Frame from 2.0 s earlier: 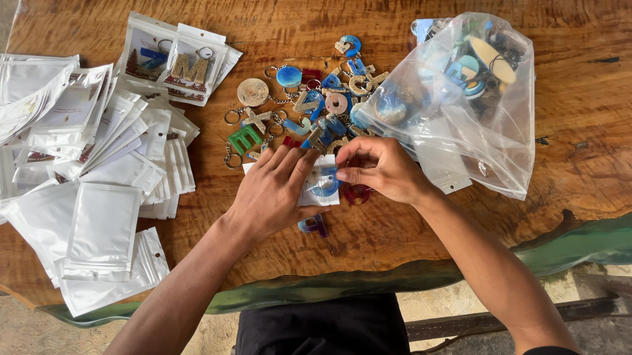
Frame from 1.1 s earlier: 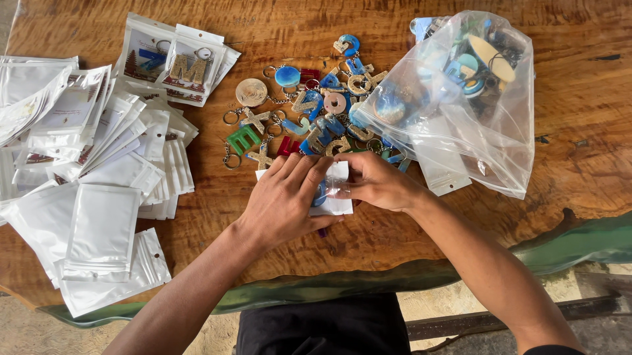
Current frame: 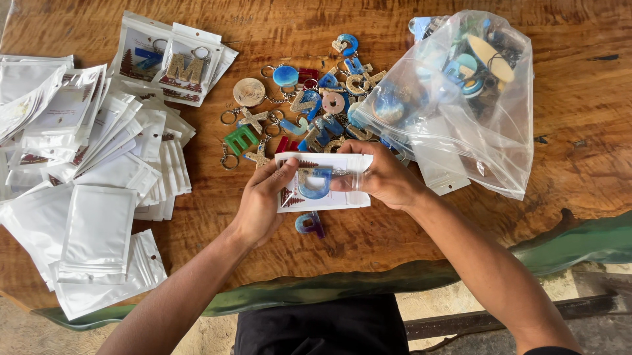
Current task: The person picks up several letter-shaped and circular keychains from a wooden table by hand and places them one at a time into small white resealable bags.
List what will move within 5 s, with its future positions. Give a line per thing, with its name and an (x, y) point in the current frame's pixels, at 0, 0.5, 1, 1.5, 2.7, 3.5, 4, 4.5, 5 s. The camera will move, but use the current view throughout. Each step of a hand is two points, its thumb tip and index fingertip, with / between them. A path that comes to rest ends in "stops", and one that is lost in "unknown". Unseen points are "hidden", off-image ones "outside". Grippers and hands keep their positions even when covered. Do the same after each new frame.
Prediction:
blue and gold letter D keychain: (314, 182) (313, 186) (293, 164) (308, 176) (312, 215) (329, 220) (326, 218) (309, 211) (277, 160)
white resealable pouch with printed card: (323, 181) (326, 184) (309, 162) (320, 172) (324, 200) (330, 204) (326, 205) (312, 197) (285, 143)
left hand: (297, 158)/(308, 171) (314, 176)/(322, 178) (284, 154)/(293, 145) (307, 163)/(306, 158) (323, 192)/(318, 196) (317, 172)/(309, 190) (309, 171)/(306, 185) (298, 161)/(295, 174) (277, 132)/(272, 117)
right hand: (332, 185)/(337, 170) (328, 190)/(333, 172) (361, 154)/(353, 147) (341, 158)/(338, 160) (331, 179)/(341, 193) (330, 178)/(330, 180) (332, 176)/(333, 176) (331, 174)/(328, 176) (336, 161)/(327, 164)

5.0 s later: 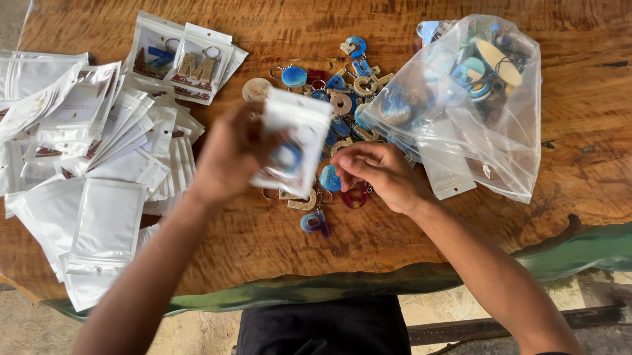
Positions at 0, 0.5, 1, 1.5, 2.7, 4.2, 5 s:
blue and gold letter D keychain: (284, 158) (139, 48) (155, 61) stops
white resealable pouch with printed card: (292, 141) (144, 33) (157, 49) stops
white resealable pouch with printed card: (109, 225) (109, 225) (109, 225) (109, 225) (86, 203) (336, 120) (319, 140)
left hand: (285, 130)/(280, 116) (117, 24)/outside (143, 43)/(121, 9) (149, 120)/(123, 81) (64, 211)/(68, 190) (330, 160)/(309, 176) (329, 168)/(325, 174)
right hand: (343, 160)/(333, 163) (336, 170)/(326, 169) (334, 175)/(326, 171) (332, 176)/(325, 173) (333, 175)/(325, 172) (349, 149)/(348, 164) (337, 171)/(347, 180)

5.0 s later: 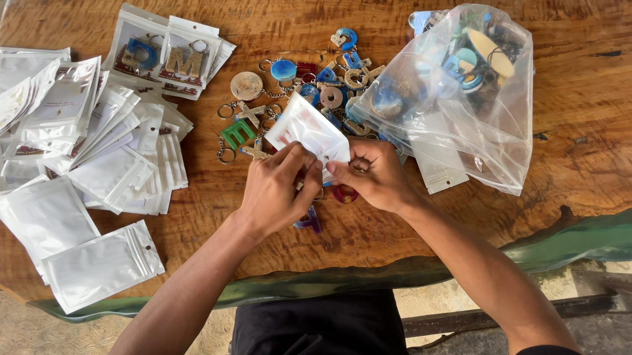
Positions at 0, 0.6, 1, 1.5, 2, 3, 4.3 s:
blue and gold letter U keychain: (293, 193) (293, 193) (293, 193) (293, 193) (289, 198) (337, 144) (328, 141)
white resealable pouch with printed card: (308, 136) (305, 168) (296, 165) (265, 138) (271, 143) (268, 141) (280, 150)
left hand: (320, 165)/(316, 171) (342, 208)/(334, 143) (338, 204)/(328, 137) (311, 173)/(285, 103) (313, 174)/(292, 112) (315, 171)/(283, 107) (326, 179)/(296, 116)
right hand: (329, 167)/(340, 176) (332, 175)/(334, 168) (332, 158)/(331, 162) (297, 214)/(292, 178) (303, 204)/(293, 186) (332, 153)/(334, 123) (341, 142)/(339, 133)

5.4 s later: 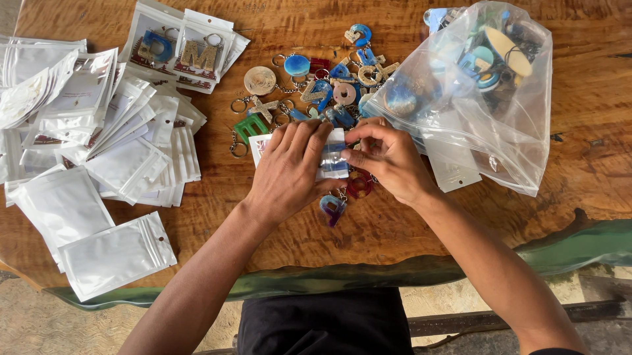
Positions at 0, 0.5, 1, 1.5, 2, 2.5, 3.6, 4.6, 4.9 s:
blue and gold letter U keychain: (334, 158) (339, 175) (339, 157) (336, 162) (333, 157) (330, 161) (317, 144) (311, 169) (304, 159)
white resealable pouch with printed card: (300, 154) (315, 167) (329, 151) (341, 159) (338, 153) (345, 157) (329, 142) (329, 165) (319, 152)
left hand: (343, 189)/(330, 125) (363, 203)/(349, 143) (291, 122)/(297, 115) (329, 158)/(335, 146) (331, 150)/(334, 142) (339, 177)/(337, 148) (317, 152)/(316, 126) (336, 169)/(322, 145) (327, 153)/(306, 139)
right hand: (344, 154)/(343, 138) (338, 173)/(332, 161) (342, 158)/(344, 150) (342, 161)/(349, 151) (349, 150)/(349, 145) (349, 151)/(358, 150) (368, 142)/(365, 143) (352, 153)/(348, 151) (352, 147)/(344, 147)

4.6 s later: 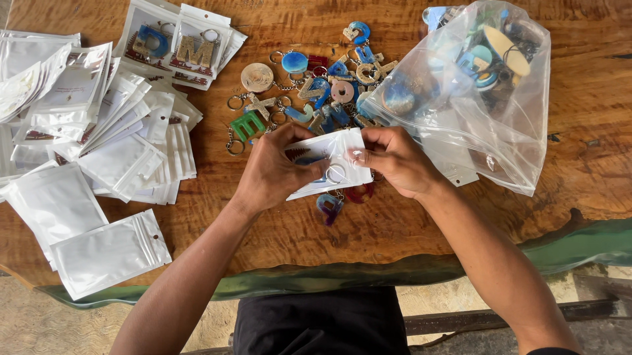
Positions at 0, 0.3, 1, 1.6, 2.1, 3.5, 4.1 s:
blue and gold letter U keychain: (308, 168) (301, 157) (328, 201) (330, 193) (325, 172) (142, 28) (153, 33)
white resealable pouch with printed card: (327, 164) (317, 150) (330, 190) (331, 181) (333, 160) (144, 29) (154, 29)
left hand: (334, 167)/(320, 143) (324, 151)/(304, 137) (338, 155)/(326, 169) (318, 151)/(316, 162) (350, 184)/(324, 148) (103, 25)/(95, 27) (47, 59)/(32, 61)
right hand: (350, 152)/(345, 150) (350, 146)/(342, 145) (339, 163)/(342, 172) (345, 153)/(350, 162) (343, 142)/(348, 147) (346, 145)/(337, 142) (346, 148)/(337, 146)

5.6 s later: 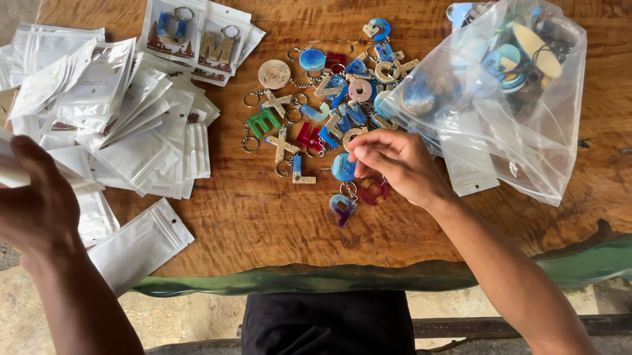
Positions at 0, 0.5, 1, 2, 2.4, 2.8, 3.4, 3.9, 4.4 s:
white resealable pouch with printed card: hidden (96, 148) (332, 150) (334, 132) (326, 116) (330, 132) (316, 141) (324, 163) (326, 166)
right hand: (357, 153)/(348, 151) (358, 152)/(349, 148) (361, 155)/(343, 142) (360, 139)/(362, 128) (348, 158)/(348, 130) (352, 159)/(352, 147) (354, 155)/(352, 140) (348, 157)/(341, 149) (339, 163)/(340, 153)

